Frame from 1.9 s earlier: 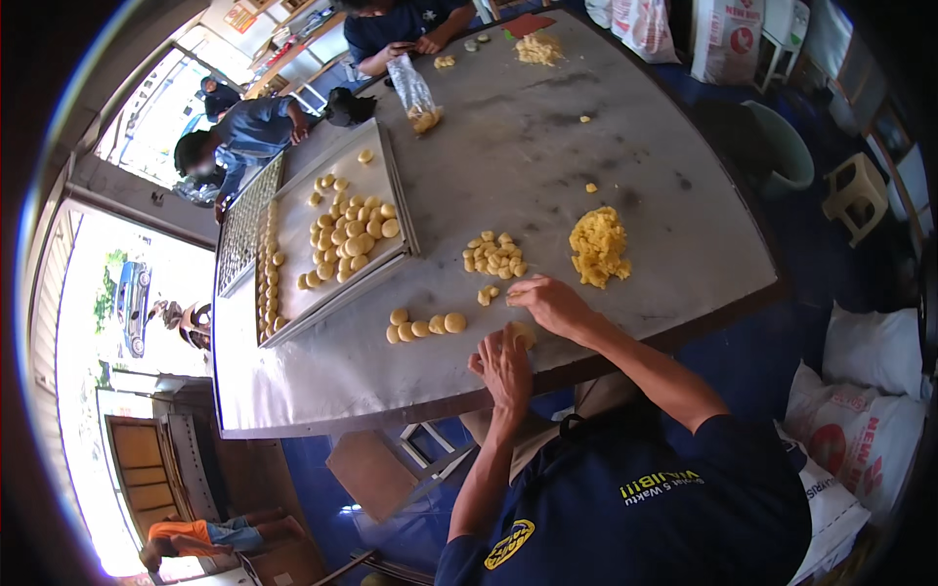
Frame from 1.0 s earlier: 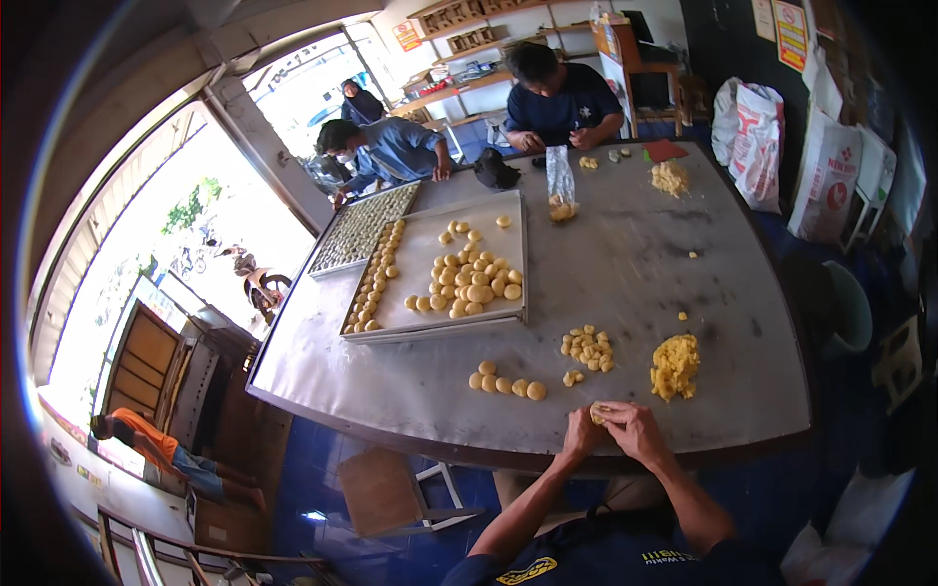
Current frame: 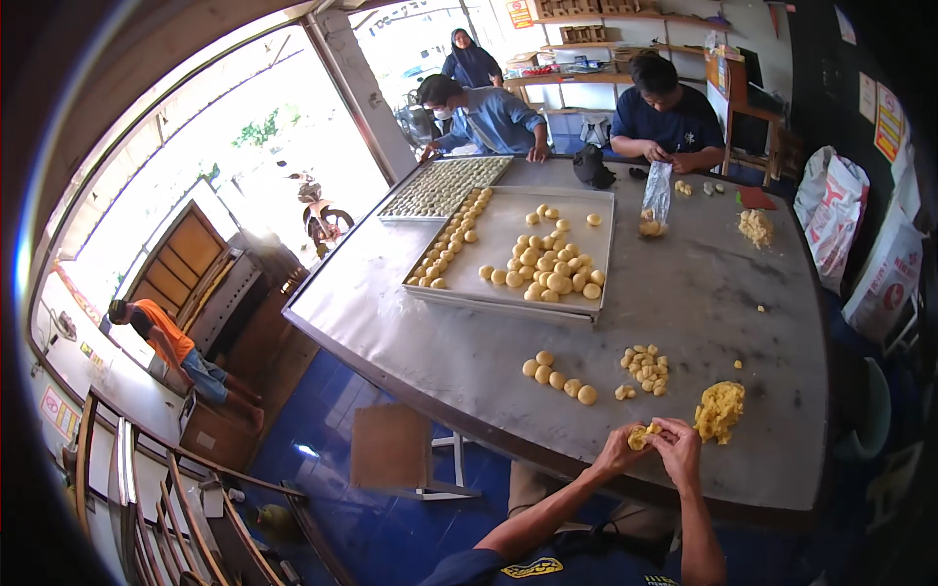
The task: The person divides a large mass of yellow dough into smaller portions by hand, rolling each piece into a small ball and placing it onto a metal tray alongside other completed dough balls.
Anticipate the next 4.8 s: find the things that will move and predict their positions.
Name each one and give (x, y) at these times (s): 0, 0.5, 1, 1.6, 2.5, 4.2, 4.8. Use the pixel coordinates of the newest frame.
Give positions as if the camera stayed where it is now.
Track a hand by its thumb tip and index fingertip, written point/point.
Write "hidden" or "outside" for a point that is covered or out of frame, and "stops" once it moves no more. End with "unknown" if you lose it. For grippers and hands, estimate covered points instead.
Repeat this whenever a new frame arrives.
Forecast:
small pale dough ball: (639, 438) (655, 433) (645, 442) (631, 437) (611, 431) (583, 368) (583, 368)
left hand: (654, 446)/(648, 435) (652, 449)/(652, 438) (654, 448)/(650, 432) (651, 434)/(645, 443) (615, 431)/(616, 422) (634, 409)/(635, 380) (629, 423)/(638, 404)
right hand: (648, 437)/(657, 420) (647, 442)/(660, 419) (654, 445)/(653, 438) (705, 433)/(723, 407) (719, 444)/(728, 427) (718, 444)/(730, 425) (726, 447)/(726, 447)

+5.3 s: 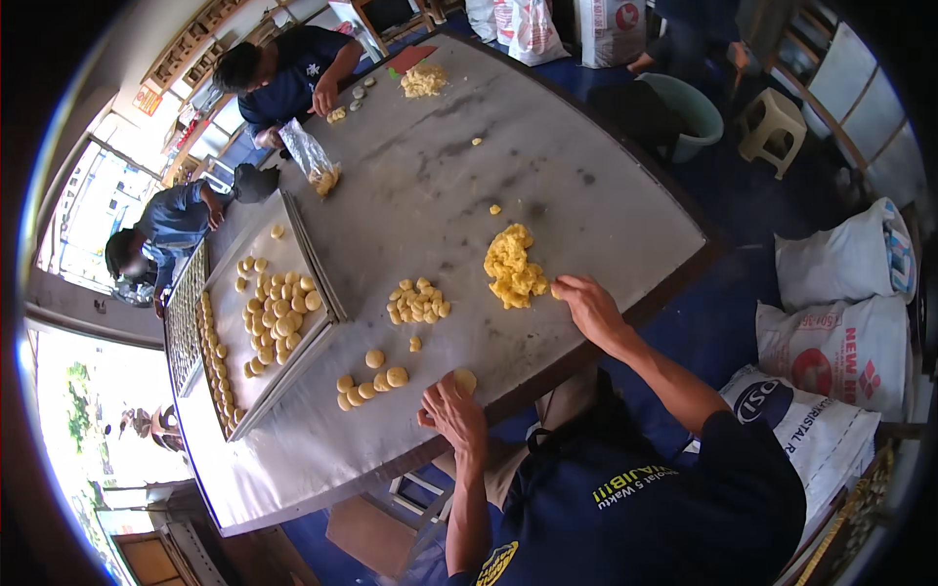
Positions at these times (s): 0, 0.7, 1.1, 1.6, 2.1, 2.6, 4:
small pale dough ball: (463, 381) (475, 356) (474, 370) stops
left hand: (458, 386)/(445, 375) (481, 357)/(482, 355) (492, 363)/(478, 355) (501, 365)/(489, 357) (467, 357)/(476, 358) (448, 360)/(471, 364) (442, 335)/(438, 339)
right hand: (572, 302)/(553, 285) (492, 363)/(476, 351) (488, 374)/(480, 370) (485, 366)/(483, 347) (494, 298)/(499, 239) (487, 298)/(478, 265) (513, 293)/(496, 265)

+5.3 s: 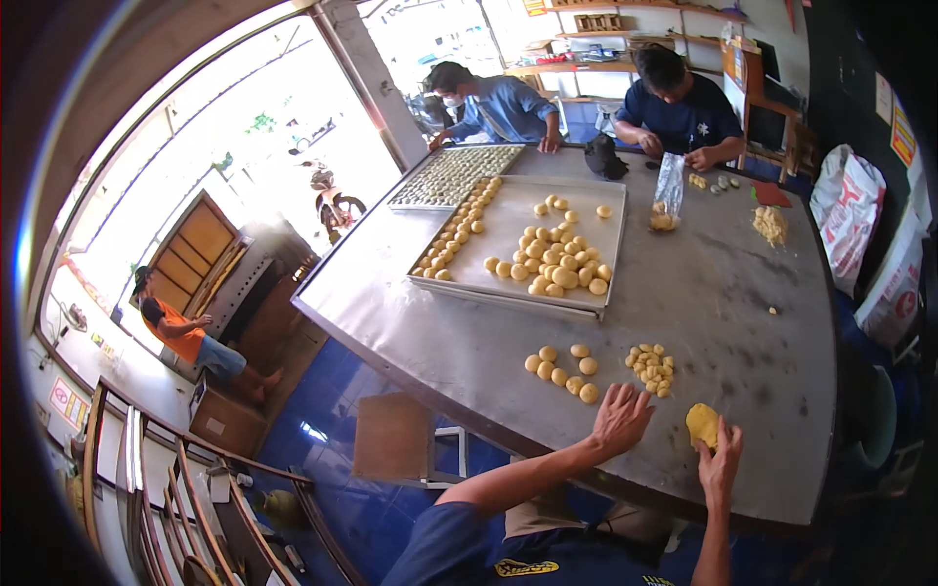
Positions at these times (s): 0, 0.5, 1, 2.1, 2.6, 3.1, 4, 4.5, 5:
yellow dough mass: (703, 425) (712, 406) stops
small pale dough ball: (622, 390) (622, 390) hidden hidden (638, 438) (641, 445) (618, 433) (605, 427) (618, 434)
left hand: (640, 421)/(641, 401) (660, 433)/(663, 402) (650, 429)/(653, 411) (622, 431)/(621, 425) (635, 421)/(639, 421) (648, 444)/(644, 432) (643, 454)/(644, 443) (600, 409)/(616, 422) (618, 430)/(622, 421)
right hand: (700, 445)/(723, 415) (718, 429)/(738, 410) (734, 433)/(742, 411) (723, 453)/(725, 439) (707, 473)/(713, 449) (646, 453)/(646, 432) (638, 446)/(646, 423) (706, 444)/(717, 425) (711, 439)/(724, 425)

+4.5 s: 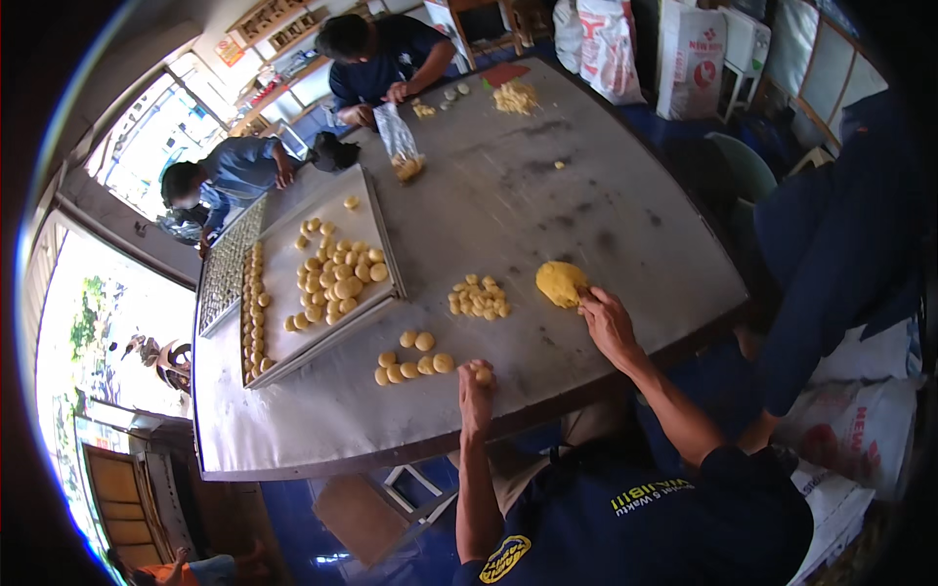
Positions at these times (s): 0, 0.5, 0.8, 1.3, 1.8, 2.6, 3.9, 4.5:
small pale dough ball: (482, 375) (499, 371) (495, 370) (464, 368) (402, 354) stops
small pale dough ball: hidden hidden hidden hidden hidden (503, 367) (533, 342) (520, 357)
left hand: (464, 366)/(489, 363) (495, 368)/(493, 359) (477, 331)/(475, 335) (470, 378)/(458, 357) (460, 311)/(453, 296) (517, 325)/(492, 298) (526, 343)/(521, 336) (531, 360)/(521, 348)
right hand: (586, 315)/(581, 294) (586, 309)/(587, 289) (585, 295)/(584, 263) (580, 307)/(578, 272) (603, 276)/(598, 269) (599, 302)/(593, 285) (557, 342)/(549, 323) (524, 367)/(518, 360)

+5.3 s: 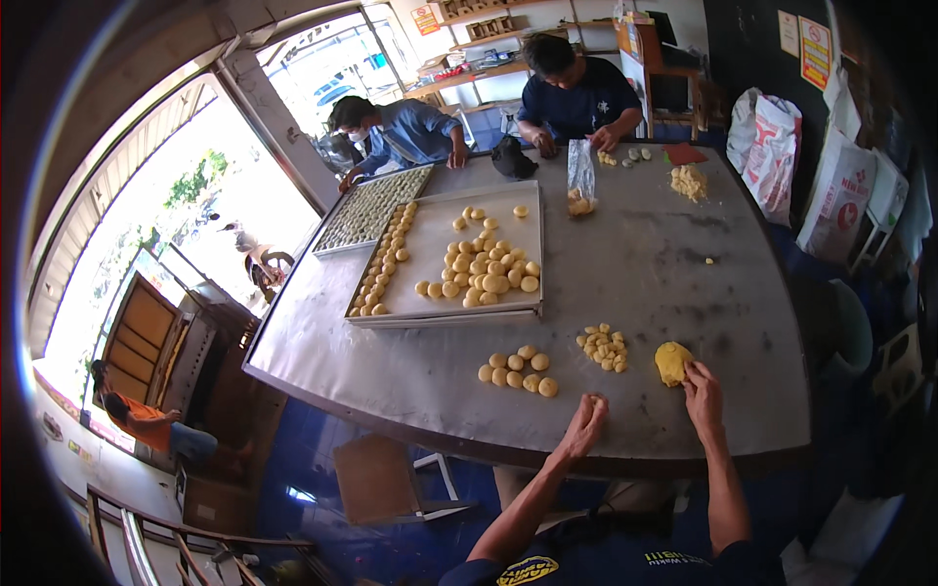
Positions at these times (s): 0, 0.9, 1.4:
small pale dough ball: (596, 401) (589, 411) (557, 386)
left hand: (605, 405)/(608, 412) (590, 368)/(584, 365) (566, 396)/(563, 373)

